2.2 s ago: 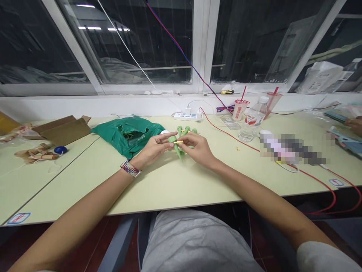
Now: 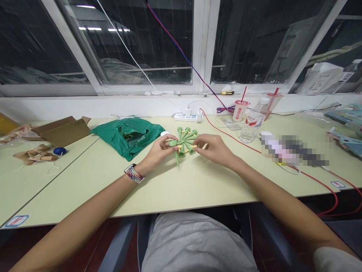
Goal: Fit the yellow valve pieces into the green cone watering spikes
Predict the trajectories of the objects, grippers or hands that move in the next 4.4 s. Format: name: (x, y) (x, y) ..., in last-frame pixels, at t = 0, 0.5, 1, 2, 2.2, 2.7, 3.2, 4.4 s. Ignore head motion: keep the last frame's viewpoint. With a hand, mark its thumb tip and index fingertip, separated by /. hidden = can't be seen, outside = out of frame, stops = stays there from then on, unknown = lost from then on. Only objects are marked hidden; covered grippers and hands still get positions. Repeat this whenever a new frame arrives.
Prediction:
green cone watering spike: (176, 151) (176, 152) (177, 154) (178, 155) (178, 154) (178, 157) (177, 158) (172, 129)
yellow valve piece: (180, 147) (181, 148) (182, 149) (183, 151) (184, 150) (184, 151) (183, 154) (172, 126)
left hand: (181, 147)/(178, 141) (182, 148)/(178, 142) (184, 149)/(180, 143) (183, 150)/(179, 144) (184, 150)/(180, 144) (184, 152)/(182, 146) (184, 154)/(183, 148) (166, 135)/(166, 134)
right hand: (196, 148)/(196, 149) (186, 147)/(187, 149) (184, 151)/(183, 151) (186, 148)/(189, 157) (185, 151)/(188, 155) (185, 153)/(189, 157) (184, 155)/(189, 160) (179, 134)/(176, 131)

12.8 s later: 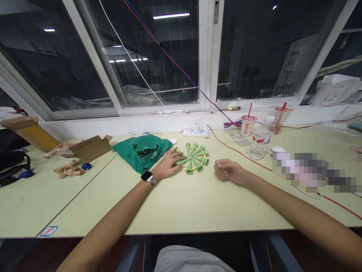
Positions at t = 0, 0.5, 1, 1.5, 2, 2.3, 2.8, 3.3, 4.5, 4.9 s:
green cone watering spike: (183, 162) (183, 162) (183, 162) (183, 162) (183, 162) (183, 162) (183, 162) (183, 162) (179, 164) (175, 160)
left hand: (183, 164)/(186, 158) (183, 162)/(186, 157) (183, 163)/(186, 157) (182, 161)/(186, 154) (179, 157)/(181, 151) (179, 157)/(181, 151) (180, 158)/(182, 151) (182, 161)/(184, 154) (182, 166)/(178, 165) (175, 160)/(175, 160)
right hand: (217, 166)/(225, 169) (211, 163)/(215, 166) stops

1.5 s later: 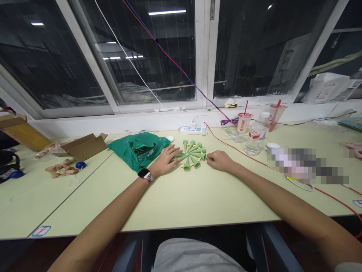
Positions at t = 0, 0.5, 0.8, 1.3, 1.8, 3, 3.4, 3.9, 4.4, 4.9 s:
green cone watering spike: (181, 158) (181, 158) (181, 158) (181, 158) (181, 158) (176, 162) (172, 157) (190, 160) (195, 159) (200, 165)
left hand: (180, 159)/(183, 152) (176, 155)/(178, 149) (176, 155)/(179, 149) (177, 155)/(179, 149) (179, 158)/(181, 152) (179, 164)/(175, 163) (172, 158)/(172, 158) (196, 165)/(190, 156) (196, 161)/(193, 167) (199, 166)/(198, 171)
right hand: (209, 160)/(213, 164) (209, 159)/(214, 164) (209, 159)/(212, 164) (209, 159)/(212, 164) (209, 159)/(213, 164) (209, 159)/(213, 164) (209, 158)/(214, 163) (195, 169)/(195, 166) (197, 164)/(199, 164) (196, 163)/(194, 161)

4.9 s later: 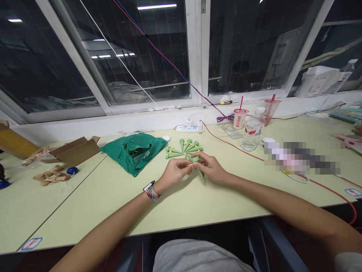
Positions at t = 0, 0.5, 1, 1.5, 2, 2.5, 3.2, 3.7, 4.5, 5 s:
green cone watering spike: (197, 165) (205, 157) (216, 148) (216, 146) (216, 147) (216, 149) stops
yellow valve piece: (192, 165) (189, 161) (172, 152) (165, 160) hidden hidden hidden hidden hidden (154, 170)
green cone watering spike: (185, 164) (185, 164) (185, 164) (185, 164) (185, 164) (185, 164) (178, 168) (186, 171) (186, 169) (226, 149)
yellow valve piece: (180, 165) (180, 165) (180, 165) (180, 165) (180, 165) (180, 165) (173, 167) (179, 170) (180, 169) (159, 165)
left hand: (197, 165)/(195, 171) (191, 159)/(190, 164) (173, 151)/(174, 154) (166, 160)/(168, 161) (161, 165)/(161, 167) (159, 166)/(162, 167) (161, 164)/(163, 163) (180, 171)/(180, 171) (182, 167)/(181, 169) (160, 161)/(159, 163)
right hand: (194, 163)/(191, 160) (200, 152)/(198, 149) (214, 149)/(215, 149) (214, 147)/(215, 144) (216, 151)/(215, 145) (201, 156)/(198, 149) (179, 173)/(172, 167) (181, 161)/(180, 162) (180, 168)/(179, 161) (224, 143)/(226, 145)

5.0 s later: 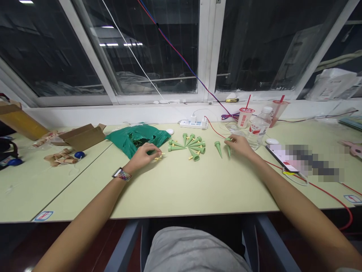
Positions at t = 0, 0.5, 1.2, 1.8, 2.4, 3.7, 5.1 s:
green cone watering spike: (195, 156) (195, 156) (195, 164) (196, 168) (197, 159) (230, 140) (226, 148)
yellow valve piece: (191, 158) (191, 158) (191, 167) (190, 171) (191, 157) (166, 143) hidden
left hand: (163, 152)/(161, 154) (162, 157)/(162, 159) (162, 160)/(162, 160) (165, 154)/(168, 155) (195, 157)/(193, 157) (167, 144)/(165, 147) (163, 157)/(163, 159)
right hand: (226, 140)/(228, 143) (222, 143)/(223, 142) (199, 166)/(190, 162) (198, 171)/(191, 169) (196, 157)/(194, 149) (228, 138)/(228, 133) (228, 156)/(225, 149)

